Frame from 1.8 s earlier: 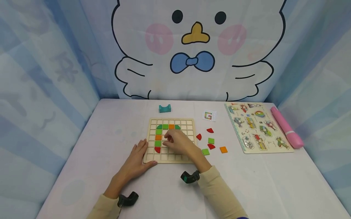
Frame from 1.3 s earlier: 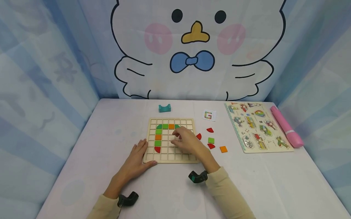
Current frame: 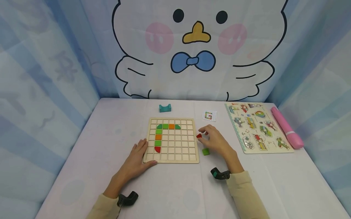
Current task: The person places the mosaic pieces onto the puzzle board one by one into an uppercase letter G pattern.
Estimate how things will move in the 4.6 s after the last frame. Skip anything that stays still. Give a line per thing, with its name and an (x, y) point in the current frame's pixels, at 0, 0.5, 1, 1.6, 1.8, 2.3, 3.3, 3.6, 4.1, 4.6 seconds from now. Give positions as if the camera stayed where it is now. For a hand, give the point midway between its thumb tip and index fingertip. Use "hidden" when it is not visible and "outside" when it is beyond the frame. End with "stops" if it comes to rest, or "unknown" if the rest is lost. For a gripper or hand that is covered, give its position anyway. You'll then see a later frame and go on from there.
green square tile: hidden hidden (210, 140) (211, 139) (210, 138) (205, 136) (192, 137) (187, 137) (179, 139) (171, 145)
right hand: (199, 135) (208, 135) (212, 138) (211, 139) (210, 138) (207, 136) (193, 137) (189, 137) (180, 139) (173, 143)

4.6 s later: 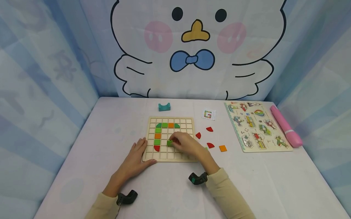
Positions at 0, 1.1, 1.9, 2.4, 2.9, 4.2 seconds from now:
green square tile: (170, 144) (163, 148) stops
right hand: (172, 142) (165, 147) (167, 144) (175, 141) (183, 138) (210, 139)

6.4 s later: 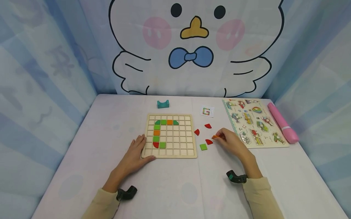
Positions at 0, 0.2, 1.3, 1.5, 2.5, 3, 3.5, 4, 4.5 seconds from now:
orange square tile: (216, 137) (211, 135) (187, 133) (185, 135) (172, 143) (170, 145) stops
right hand: (217, 137) (213, 136) (190, 133) (186, 134) (174, 141) (171, 143) (170, 145) (174, 139) (190, 129)

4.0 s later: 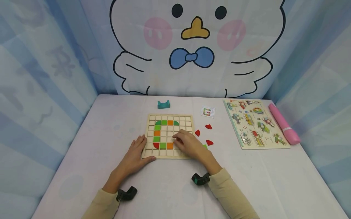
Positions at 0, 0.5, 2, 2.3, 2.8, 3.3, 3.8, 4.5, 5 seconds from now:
red quarter-circle tile: (197, 133) hidden (197, 128) (190, 131) (180, 140) (178, 143) (177, 144) stops
right hand: (174, 140) (190, 130) (197, 128) (189, 131) (180, 139) (177, 141) (177, 143) (177, 145) (179, 142)

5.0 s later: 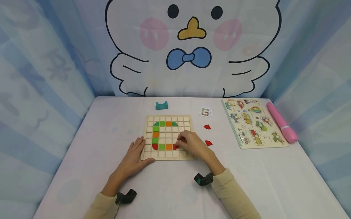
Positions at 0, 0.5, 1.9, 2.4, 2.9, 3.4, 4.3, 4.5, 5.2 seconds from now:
green square tile: hidden hidden (203, 146) (196, 139) (185, 137) (177, 139) stops
right hand: (178, 143) (188, 140) (203, 147) (197, 140) (186, 138) (178, 138) (176, 140) (177, 138) (187, 129)

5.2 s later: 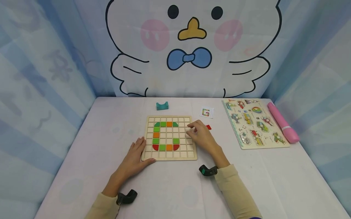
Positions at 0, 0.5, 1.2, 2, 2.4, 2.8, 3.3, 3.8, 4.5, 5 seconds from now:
red quarter-circle tile: (208, 127) (208, 127) (207, 127) (208, 126) (209, 125) (202, 125) (190, 127) (180, 132) (176, 135) (175, 135)
right hand: (188, 129) (198, 126) (206, 126) (207, 126) (209, 125) (201, 125) (189, 127) (180, 130) (176, 133) (176, 135)

